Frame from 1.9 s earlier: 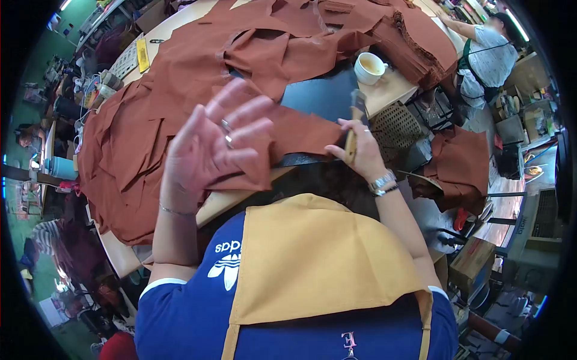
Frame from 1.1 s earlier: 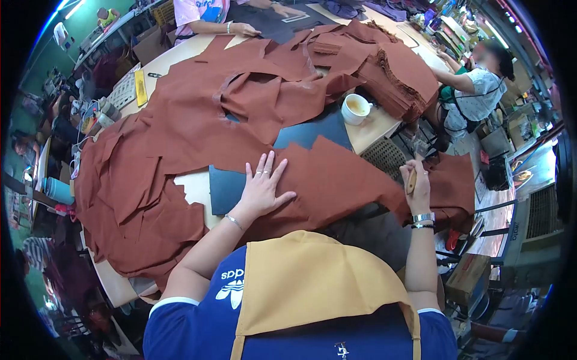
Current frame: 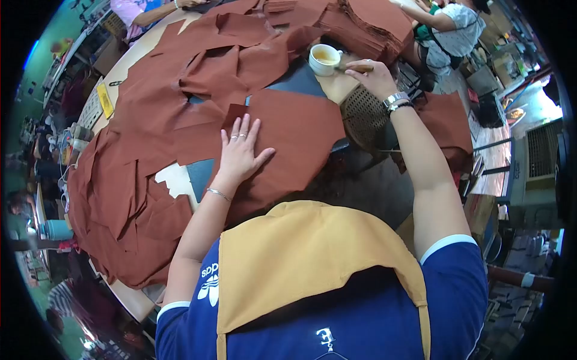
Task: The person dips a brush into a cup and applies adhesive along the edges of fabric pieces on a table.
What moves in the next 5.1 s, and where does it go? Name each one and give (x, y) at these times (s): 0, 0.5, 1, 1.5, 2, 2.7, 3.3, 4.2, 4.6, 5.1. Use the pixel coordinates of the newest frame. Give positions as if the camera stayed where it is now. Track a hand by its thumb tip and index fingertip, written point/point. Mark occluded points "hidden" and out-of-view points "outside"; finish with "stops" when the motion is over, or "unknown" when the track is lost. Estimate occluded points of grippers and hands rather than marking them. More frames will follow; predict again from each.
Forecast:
wooden-handled glue brush: (352, 68) (386, 118) (359, 122) (489, 191) (487, 177) (372, 103) (358, 160) (375, 154) (382, 152) (361, 153)
rust-brown fabric piece: (279, 146) (273, 149) (278, 149) (428, 144) (391, 162) (283, 139) (292, 138) (295, 137) (299, 136) (305, 127)
left hand: (272, 151)/(256, 120) (234, 157)/(211, 141) (231, 148)/(219, 144) (344, 174)/(341, 169) (311, 160)/(314, 159) (285, 161)/(273, 129) (283, 155)/(277, 122) (286, 146)/(285, 110) (298, 130)/(307, 98) (277, 142)/(269, 115)
right hand: (348, 73)/(349, 67) (378, 115)/(375, 114) (342, 123)/(350, 121) (479, 174)/(486, 182) (471, 160)/(480, 167) (363, 108)/(364, 101) (353, 163)/(354, 154) (370, 156)/(371, 151) (377, 154)/(378, 149) (355, 156)/(356, 150)

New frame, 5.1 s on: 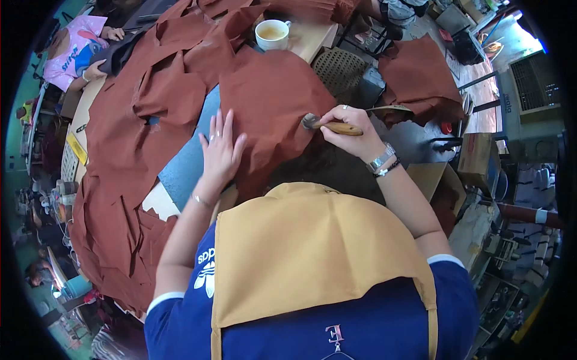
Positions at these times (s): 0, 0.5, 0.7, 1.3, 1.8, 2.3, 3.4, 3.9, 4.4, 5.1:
wooden-handled glue brush: (332, 126) (335, 124) (335, 123) (329, 116) (348, 114) (323, 125) (281, 155) (292, 157) (260, 166) (311, 139)
rust-brown fabric piece: (269, 112) (266, 113) (267, 110) (255, 116) (251, 117) hidden (256, 118) (258, 117) (260, 119) (261, 114)
left hand: (244, 137)/(228, 112) (230, 123)/(229, 114) (235, 123)/(230, 113) (224, 136)/(204, 104) (237, 142)/(216, 102) unknown
right hand: (326, 131)/(326, 124) (328, 128)/(328, 120) (328, 127)/(328, 119) (323, 120)/(323, 113) (341, 116)/(342, 110) (316, 130)/(317, 122) (277, 161)/(275, 153) (284, 163)/(283, 155) (257, 174)/(252, 167) (304, 145)/(298, 137)

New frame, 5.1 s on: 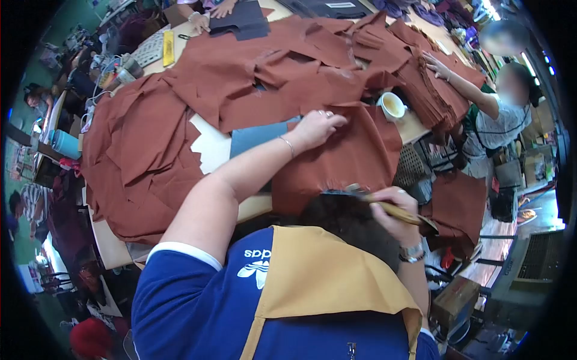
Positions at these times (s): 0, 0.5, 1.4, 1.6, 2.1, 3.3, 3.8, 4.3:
wooden-handled glue brush: (383, 205) (446, 196) (422, 180) (424, 180) (450, 192) (351, 187) (481, 219) (399, 119)
rust-brown fabric piece: (338, 157) (267, 60) (227, 92) stops
rust-brown fabric piece: hidden hidden (133, 146) (131, 142) (144, 142) (275, 145) (385, 194) (317, 160)
left hand: (334, 132)/(342, 124) (172, 27)/(176, 14) (156, 154)/(149, 154) (128, 147)/(127, 151) (120, 143)/(119, 145) (278, 206)/(288, 191) (383, 213)/(386, 208) (238, 162)/(241, 155)
right hand: (375, 206)/(376, 198) (443, 193)/(445, 187) (417, 177)/(418, 171) (418, 177)/(420, 169) (441, 180)/(440, 172) (332, 205)/(342, 193) (469, 198)/(481, 209) (377, 129)/(387, 120)

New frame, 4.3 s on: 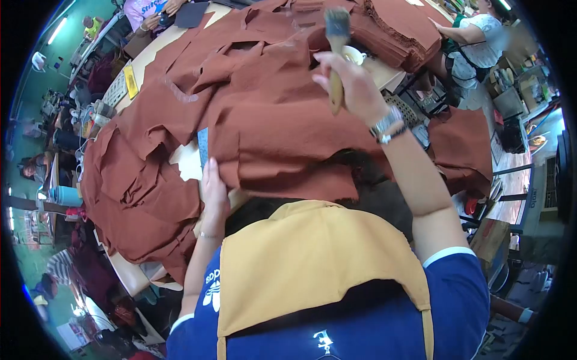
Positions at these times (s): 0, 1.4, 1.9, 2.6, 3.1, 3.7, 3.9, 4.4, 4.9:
wooden-handled glue brush: (337, 61) (373, 53) (412, 135) (366, 153) (384, 148) (386, 149) (360, 153) (359, 160) (337, 158)
rust-brown fabric piece: (284, 135) (276, 133) (284, 137) (292, 132) (296, 134) (304, 131) (305, 131) (299, 127) (297, 124)
left hand: (207, 160)/(211, 153) (281, 161)/(269, 125) (284, 162)/(280, 126) (291, 158)/(289, 122) (301, 141)/(310, 107) (317, 127)/(334, 100) (314, 126)/(323, 99) (282, 147)/(281, 116) unknown
right hand: (319, 80)/(324, 67) (366, 56)/(369, 54) (414, 134)/(411, 128) (362, 155)/(363, 149) (374, 151)/(375, 147) (376, 151)/(377, 147) (353, 156)/(353, 151) (355, 162)/(356, 158) (330, 161)/(333, 156)

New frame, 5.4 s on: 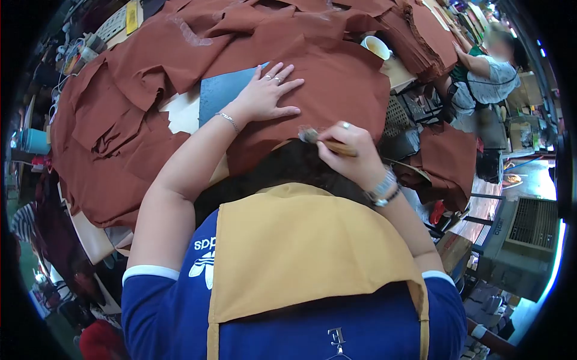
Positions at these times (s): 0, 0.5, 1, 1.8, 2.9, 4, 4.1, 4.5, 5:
wooden-handled glue brush: (328, 143) (321, 139) (293, 141) (419, 143) (436, 190) (425, 128) (437, 137) (431, 128) (408, 120)
rust-brown fabric piece: (311, 94) (310, 99) (318, 96) (333, 89) (293, 18) stops
rust-brown fabric piece: hidden hidden hidden hidden hidden (89, 110) (95, 84) (243, 64) (271, 87)
left hand: (296, 113)/(300, 80) (297, 113)/(302, 80) (299, 108)/(309, 78) (312, 55)/(315, 49) (348, 47)/(340, 32) (67, 117)/(69, 114) (74, 89)/(80, 73) (272, 94)/(267, 67) (250, 100)/(242, 75)
right hand: (323, 145)/(325, 140) (311, 143)/(313, 139) (287, 145)/(287, 137) (414, 141)/(412, 138) (438, 189)/(438, 184) (423, 123)/(417, 116) (434, 128)/(428, 121) (424, 123)/(423, 120) (391, 122)/(402, 117)

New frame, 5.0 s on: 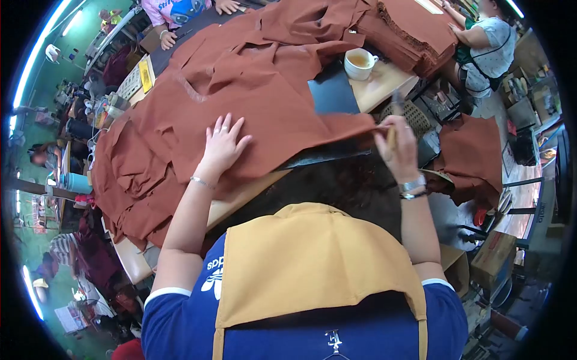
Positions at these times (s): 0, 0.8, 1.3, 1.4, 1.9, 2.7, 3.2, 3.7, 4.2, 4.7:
wooden-handled glue brush: (394, 124) (443, 84) (370, 53) (371, 51) (396, 93) (397, 163) (374, 152) (396, 155) (367, 156) (384, 168)
rust-brown fabric piece: (257, 126) (294, 126) (283, 126) (282, 125) (288, 132) (298, 128) (299, 128) (300, 128) (304, 122) (299, 124)
left hand: (249, 139)/(239, 118) (297, 151)/(281, 117) (294, 162)/(271, 126) (296, 159)/(276, 125) (288, 153)/(278, 119) (298, 156)/(291, 117) unknown
right hand: (379, 132)/(386, 123) (437, 75)/(435, 67) (360, 58)/(366, 55) (365, 54)/(365, 50) (393, 93)/(389, 87) (391, 164)/(393, 159) (369, 154)/(370, 149) (389, 157)/(391, 152) (365, 159)/(367, 153) (377, 169)/(379, 164)

